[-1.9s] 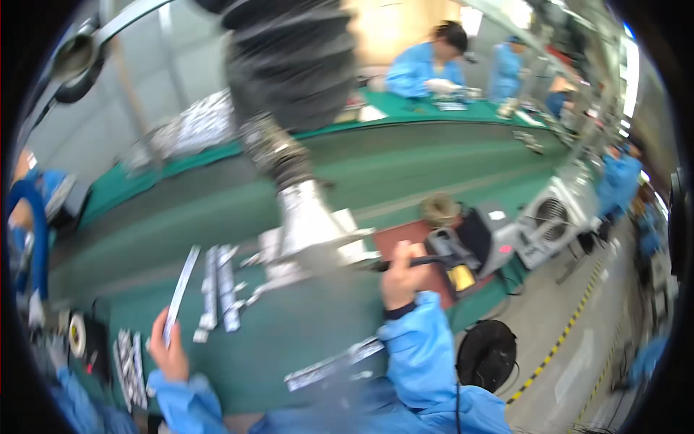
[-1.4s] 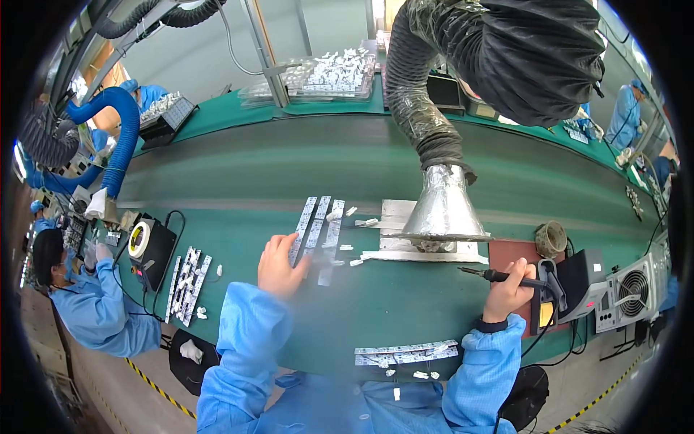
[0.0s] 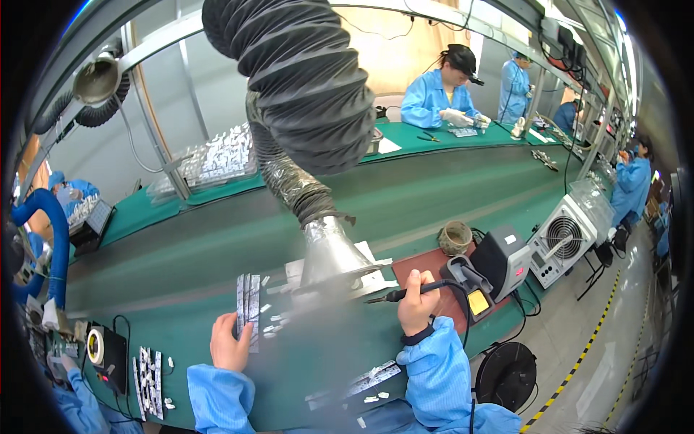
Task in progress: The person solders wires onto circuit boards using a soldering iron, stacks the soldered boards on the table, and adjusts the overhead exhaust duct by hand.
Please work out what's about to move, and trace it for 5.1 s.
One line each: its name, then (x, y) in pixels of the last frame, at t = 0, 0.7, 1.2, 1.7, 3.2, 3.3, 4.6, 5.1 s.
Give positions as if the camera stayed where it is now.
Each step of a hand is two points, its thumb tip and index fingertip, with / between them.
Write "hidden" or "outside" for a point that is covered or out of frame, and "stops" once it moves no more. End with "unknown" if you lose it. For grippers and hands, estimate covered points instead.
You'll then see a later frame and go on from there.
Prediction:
black soldering iron: (410, 292) (413, 291) (411, 289) (421, 288) (354, 345) (354, 345) (383, 321) (403, 308)
white LED circuit strip with wires: (354, 382) (354, 382) (354, 382) (349, 370) (329, 328) stops
left hand: (247, 327)/(235, 315) (236, 336)/(235, 327) (319, 391)/(318, 368) (329, 392)/(327, 380) (318, 352)/(320, 333) stops
right hand: (414, 270)/(413, 289) (416, 268)/(418, 287) (417, 266)/(419, 286) (429, 265)/(430, 287) (345, 336)/(358, 339) (345, 336)/(358, 339) (378, 304)/(387, 318) (404, 289)/(409, 306)

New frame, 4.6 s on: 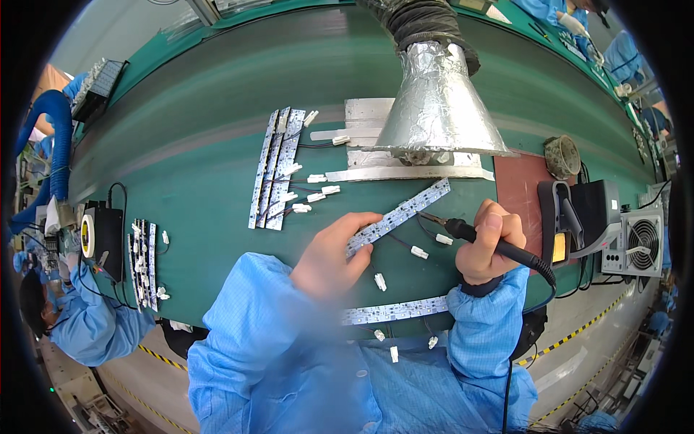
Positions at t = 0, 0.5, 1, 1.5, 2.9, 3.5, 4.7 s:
black soldering iron: (484, 239) (511, 230) (504, 220) (500, 218) (522, 212) (519, 210) (466, 269)
white LED circuit strip with wires: (398, 216) (394, 216) (389, 213) hidden (258, 196) (250, 171) (250, 171)
white LED circuit strip with wires: (395, 311) (395, 311) (395, 311) (395, 311) (395, 311) (395, 311) (404, 211)
left hand: (367, 246)/(375, 218) (365, 247)/(371, 218) (354, 247)/(359, 219) unknown
right hand: (490, 213)/(488, 235) (525, 205)/(516, 230) (516, 194)/(508, 217) (510, 193)/(503, 216) (540, 188)/(529, 213) (537, 184)/(526, 210) (482, 255)/(476, 258)

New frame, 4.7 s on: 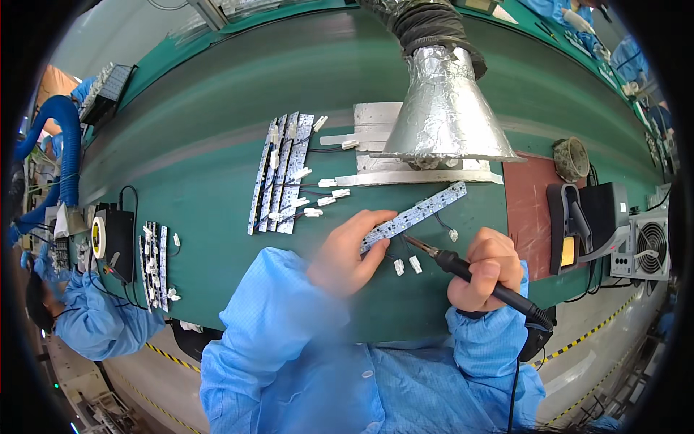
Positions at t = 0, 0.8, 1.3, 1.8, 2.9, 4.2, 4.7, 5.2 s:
black soldering iron: (473, 275) (462, 273) (488, 256) (500, 242) (526, 226) hidden (518, 219) (524, 220)
left hand: (384, 241)/(392, 215) (384, 241)/(393, 215) (384, 242)/(393, 215) (383, 242)/(390, 217) (376, 247)/(380, 218) stops
right hand: (488, 260)/(483, 263) (461, 256)/(468, 259) (507, 240)/(498, 253) (510, 216)/(505, 239) (544, 201)/(532, 226) unknown

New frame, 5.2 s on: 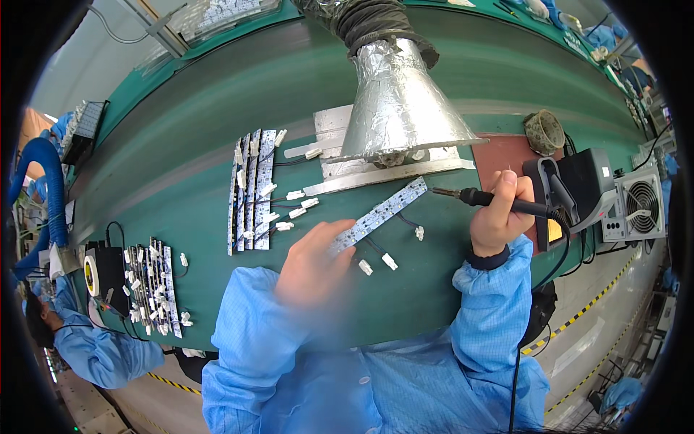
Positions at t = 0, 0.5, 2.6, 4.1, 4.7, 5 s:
black soldering iron: (499, 201) (525, 191) hidden (468, 287) (460, 288) (460, 292)
white LED circuit strip with wires: (378, 216) (385, 210) (100, 331) (91, 316) stops
left hand: (349, 251)/(349, 224) (344, 249)/(341, 219) (109, 340)/(107, 341) (202, 316)/(152, 302) (161, 303)/(129, 296) (191, 310)/(149, 294)
right hand: (507, 173)/(500, 200) (540, 166)/(527, 190) (484, 280)/(509, 262) (454, 313)/(463, 296) (446, 314)/(457, 299) (445, 316)/(457, 302)

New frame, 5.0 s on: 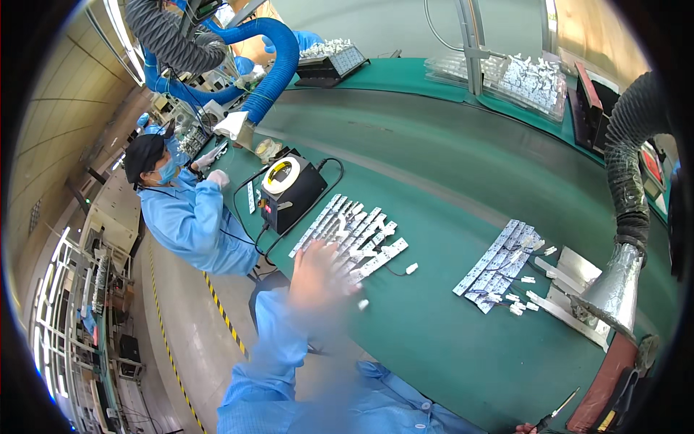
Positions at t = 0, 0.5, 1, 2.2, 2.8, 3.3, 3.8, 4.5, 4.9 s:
black soldering iron: (541, 424) (539, 425) (529, 433) outside outside outside outside (569, 433) (589, 420)
bunch of wired LED circuit strips: (349, 241) (350, 243) (356, 288) (493, 381) (537, 401) (533, 401) (530, 402) (523, 397) (527, 394)
white LED circuit strip with wires: (314, 225) (315, 225) (327, 263) (475, 355) (559, 354) (564, 364) (561, 365) (554, 362) (555, 362)
left hand: (355, 289)/(334, 245) (351, 293)/(343, 254) (341, 341)/(344, 316) outside/(474, 427) (495, 422)/(527, 383) (542, 373)/(562, 363) (546, 377)/(560, 368) (462, 423)/(494, 396) (469, 427)/(505, 377)
right hand: outside/(531, 431) (521, 433)/(531, 430) outside/(530, 432) outside outside outside outside outside (573, 426)/(592, 419)

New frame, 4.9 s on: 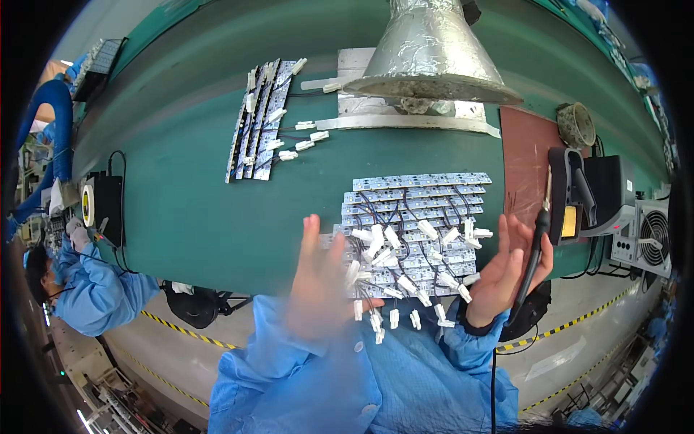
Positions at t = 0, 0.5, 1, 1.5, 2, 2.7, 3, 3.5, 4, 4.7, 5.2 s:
black soldering iron: (539, 237) (514, 216) (517, 192) (514, 198) (550, 220) (493, 220) (453, 216) (447, 212) (448, 213) (493, 193) (491, 191)
white LED circuit strip with wires: (421, 181) (421, 178) (423, 179) (412, 174) (407, 174) (402, 153) (401, 152) (401, 152) (401, 152) (398, 154) hidden
left hand: (374, 302)/(348, 236) (379, 301)/(363, 234) (381, 304)/(359, 227) (357, 300)/(349, 227) (363, 186)/(361, 158) (365, 181)/(365, 148) (363, 182)/(367, 150) (363, 185)/(366, 151) (364, 184)/(367, 150) (356, 185)/(359, 152) unknown
right hand: (517, 252)/(544, 233) (488, 247)/(520, 217) (488, 219)/(521, 188) (486, 220)/(516, 191) (551, 245)/(557, 222) (523, 215)/(508, 220) (468, 207)/(467, 218) (456, 199)/(461, 211) (457, 198)/(463, 209) (515, 174)/(501, 191) (510, 170)/(497, 188)

